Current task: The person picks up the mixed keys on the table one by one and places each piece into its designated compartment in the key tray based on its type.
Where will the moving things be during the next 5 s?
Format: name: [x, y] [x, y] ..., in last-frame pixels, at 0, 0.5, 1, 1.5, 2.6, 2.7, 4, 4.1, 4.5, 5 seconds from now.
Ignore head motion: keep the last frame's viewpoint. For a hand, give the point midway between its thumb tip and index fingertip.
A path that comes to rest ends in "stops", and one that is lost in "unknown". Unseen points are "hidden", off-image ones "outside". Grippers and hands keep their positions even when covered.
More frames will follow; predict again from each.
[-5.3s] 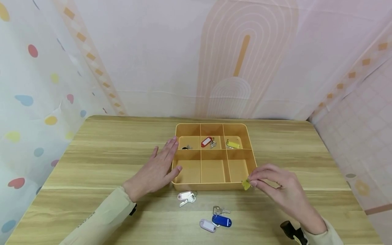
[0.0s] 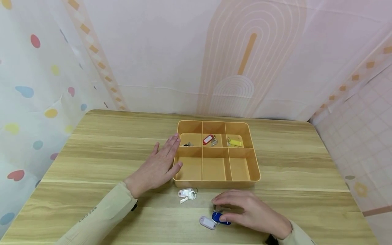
key with blue tag: [219, 217] [217, 217] [218, 216] [223, 217] [224, 216] [224, 214] [241, 187] [242, 184] [248, 172] [246, 165]
right hand: [207, 210] [204, 216] [205, 216] [209, 213] [214, 207] [215, 206] [236, 183] [238, 180] [243, 166] [241, 159]

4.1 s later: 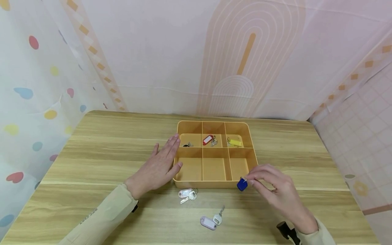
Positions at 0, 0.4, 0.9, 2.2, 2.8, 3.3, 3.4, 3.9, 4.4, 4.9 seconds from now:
key with blue tag: [243, 184] [248, 172] [247, 165] [239, 163] stops
right hand: [238, 181] [243, 166] [241, 159] [235, 159] [232, 173] [219, 190] [218, 192] [211, 206] [205, 217] [203, 221]

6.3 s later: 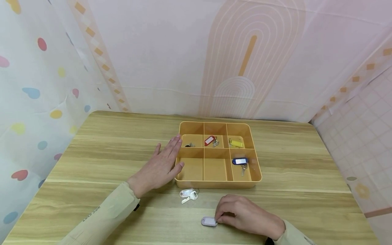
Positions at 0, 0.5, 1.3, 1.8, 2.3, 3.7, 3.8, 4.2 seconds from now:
key with lavender tag: [209, 222] [215, 218] [220, 195] [221, 174] [218, 167] [212, 167] stops
right hand: [207, 221] [209, 215] [212, 193] [214, 171] [210, 163] [205, 168] [207, 170] [227, 168]

